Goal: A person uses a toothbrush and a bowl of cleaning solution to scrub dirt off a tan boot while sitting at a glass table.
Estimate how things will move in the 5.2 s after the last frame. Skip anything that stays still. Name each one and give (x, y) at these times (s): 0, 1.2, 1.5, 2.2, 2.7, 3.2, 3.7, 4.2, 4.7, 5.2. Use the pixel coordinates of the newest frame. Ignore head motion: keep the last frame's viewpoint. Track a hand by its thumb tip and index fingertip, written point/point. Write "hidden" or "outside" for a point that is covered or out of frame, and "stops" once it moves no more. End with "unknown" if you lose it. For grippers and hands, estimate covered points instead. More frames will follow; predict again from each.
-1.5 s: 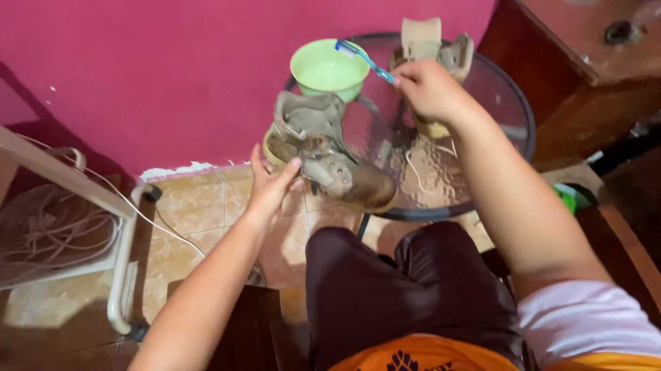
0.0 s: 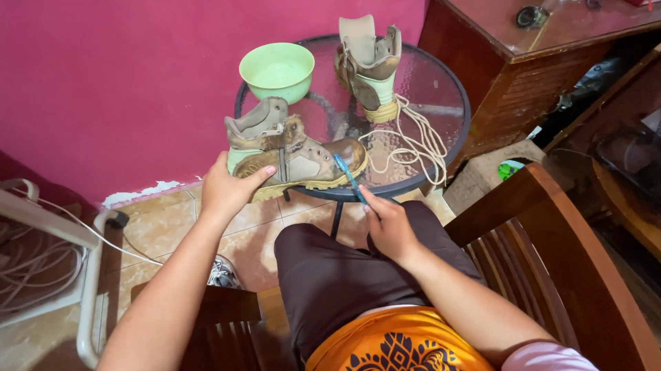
blue toothbrush: (352, 181) (364, 161) (358, 165) (343, 174) (350, 174) (378, 152) (368, 161) (364, 182) (380, 171) (362, 169)
left hand: (270, 170)/(237, 164) (273, 153)/(252, 154) (267, 152)/(249, 160) (270, 151)/(249, 159) (263, 151)/(245, 158) (271, 156)/(252, 156) (272, 164)/(252, 155) (270, 167)/(250, 155) (271, 169)/(247, 153) (274, 178)/(246, 156)
right hand: (367, 207)/(358, 187) (384, 192)/(372, 172) (381, 196)/(368, 178) (372, 200)/(357, 185) (384, 199)/(368, 183) (406, 179)/(393, 164) (399, 185)/(383, 171) (392, 208)/(379, 191) (398, 192)/(387, 176) (397, 191)/(377, 176)

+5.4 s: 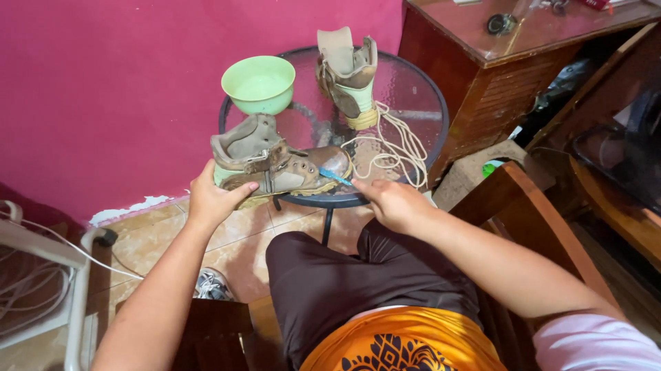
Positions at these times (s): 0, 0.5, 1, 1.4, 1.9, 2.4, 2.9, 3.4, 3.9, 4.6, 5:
tan hiking boot: (277, 165) (281, 165) (283, 168) (286, 172) (289, 170) (287, 170) (287, 169) (286, 168) (287, 169) (290, 167) (294, 160)
blue toothbrush: (340, 179) (346, 163) (350, 151) (342, 168) (365, 166) (380, 163) (367, 177) (364, 162) (363, 158) (358, 151) (366, 156)
left hand: (258, 185)/(232, 165) (260, 194)/(230, 161) (262, 198)/(235, 163) (267, 202)/(236, 164) (270, 203)/(238, 166) (268, 199)/(238, 167) (271, 198)/(242, 165) (268, 201)/(240, 166) (266, 200)/(239, 167) (257, 200)/(234, 161) (263, 177)/(236, 146)
right hand: (372, 201)/(357, 188) (380, 184)/(363, 170) (379, 172)/(366, 160) (378, 187)/(357, 174) (398, 188)/(383, 174) (393, 190)/(386, 169) (377, 202)/(371, 181) (375, 186)/(369, 169) (374, 183)/(368, 166) (382, 168)/(367, 157) (387, 176)/(374, 164)

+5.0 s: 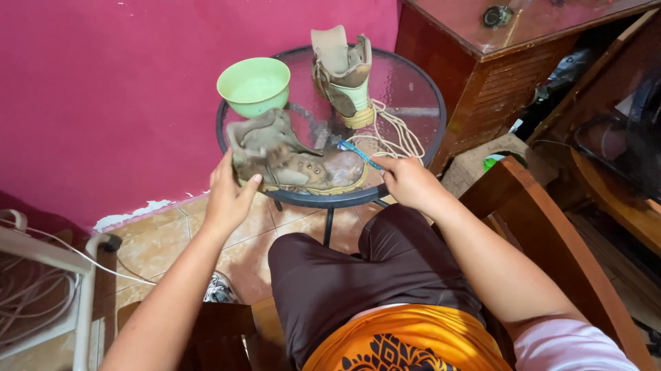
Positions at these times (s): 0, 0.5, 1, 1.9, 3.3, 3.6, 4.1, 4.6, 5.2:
tan hiking boot: (290, 162) (295, 154) (298, 153) (297, 149) (306, 153) (309, 155) (301, 158) (292, 166) (295, 166)
blue toothbrush: (362, 156) (347, 195) (316, 215) (335, 198) (349, 174) (341, 186) (290, 67) (263, 72) (278, 86)
left hand: (259, 179)/(232, 149) (337, 236)/(285, 168) (317, 222)/(275, 168) (309, 219)/(277, 176) (316, 225)/(287, 188) (314, 228)/(287, 188) (289, 233)/(273, 184) (281, 235)/(275, 190) (288, 235)/(273, 184)
right hand: (384, 175)/(371, 163) (377, 214)/(357, 201) (353, 233)/(333, 218) (359, 220)/(348, 205) (376, 196)/(360, 185) (377, 202)/(359, 193) (332, 89)/(307, 69) (280, 59)/(278, 64) (281, 68)/(283, 70)

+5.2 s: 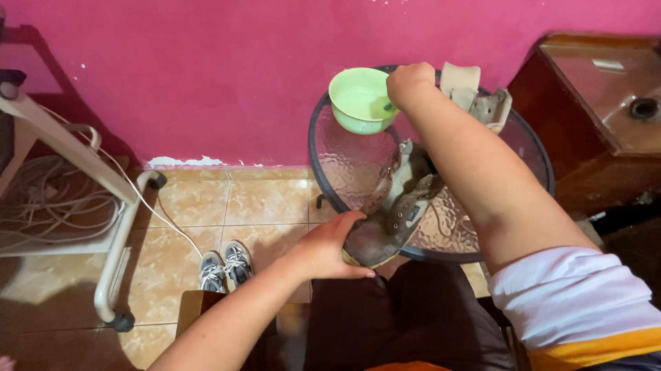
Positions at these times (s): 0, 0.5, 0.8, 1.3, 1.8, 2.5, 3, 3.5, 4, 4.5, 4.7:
tan hiking boot: (398, 209) (398, 195) (391, 187) (398, 188) (398, 187) (396, 183) (400, 192) (422, 208) (420, 205) stops
blue toothbrush: (389, 106) (460, 103) (446, 218) (422, 231) (416, 227) (422, 223) (414, 239) (429, 254) (398, 254) (401, 236) (397, 225)
left hand: (370, 279)/(366, 217) (379, 268)/(373, 210) (384, 255)/(369, 207) (381, 253)/(372, 209) (377, 253)/(371, 210) (372, 250)/(368, 209) (380, 259)/(373, 211) (396, 285)/(390, 227) (402, 285)/(370, 215) (406, 288)/(360, 210) (405, 283)/(359, 211)
right hand: (403, 91)/(401, 92) (471, 111)/(455, 110) (463, 252)/(455, 235) (450, 263)/(434, 245) (456, 253)/(437, 241) (463, 253)/(443, 241) (445, 279)/(429, 259) (465, 290)/(444, 271) (437, 288)/(416, 268) (434, 266)/(414, 250) (436, 242)/(414, 231)

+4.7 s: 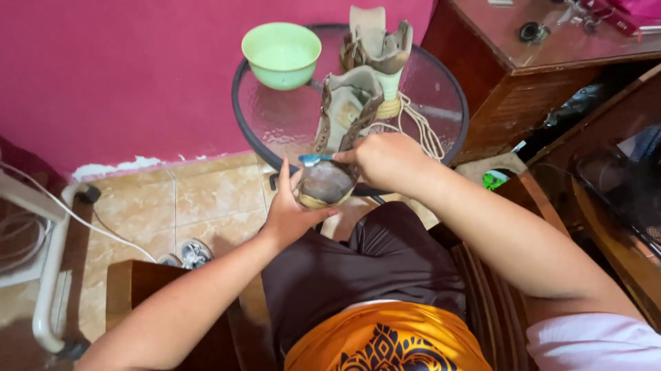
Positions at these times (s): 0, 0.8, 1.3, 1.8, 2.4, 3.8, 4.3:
blue toothbrush: (320, 158) (348, 172) (358, 188) (372, 184) (361, 206) (364, 193) (367, 193)
left hand: (339, 212)/(287, 157) (342, 214)/(314, 162) (341, 209)/(313, 162) (344, 208)/(315, 163) (340, 203)/(323, 161) stops
right hand: (359, 165)/(338, 162) (386, 198)/(363, 182) (394, 215)/(372, 202) (397, 212)/(384, 197) (372, 227)/(372, 209) (387, 216)/(379, 204) (389, 217)/(383, 204)

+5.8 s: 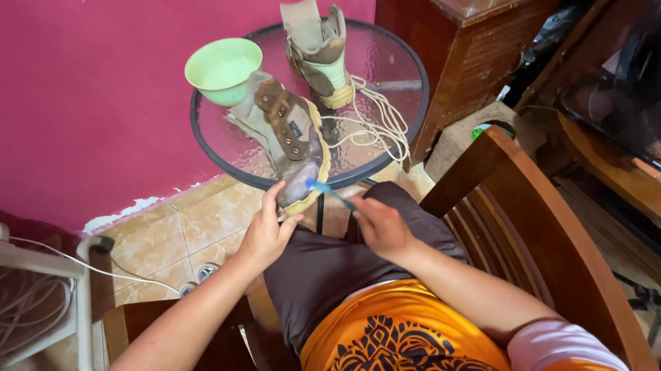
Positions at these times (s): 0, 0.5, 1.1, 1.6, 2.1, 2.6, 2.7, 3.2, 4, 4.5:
tan hiking boot: (287, 139) (290, 138) (295, 140) (298, 146) (295, 141) (295, 142) (294, 141) (295, 144) (304, 151) (310, 153)
blue toothbrush: (332, 193) (341, 171) (323, 185) (323, 187) (338, 162) (319, 187) (340, 153) (327, 170) (320, 151) (318, 177)
left hand: (301, 217)/(284, 183) (301, 221)/(287, 186) (306, 214)/(276, 183) (282, 216)/(267, 184) (275, 207)/(261, 181) (275, 208)/(262, 181) (273, 207)/(262, 181) (276, 208)/(262, 179) (281, 221)/(271, 184) (288, 225)/(277, 184)
right hand: (354, 212)/(347, 200) (363, 189)/(354, 177) (348, 200)/(337, 188) (352, 200)/(341, 191) (363, 182)/(353, 170) (351, 198)/(339, 188) (362, 171)/(352, 159) (354, 186)/(343, 175) (363, 157)/(353, 151) (358, 177)/(345, 172)

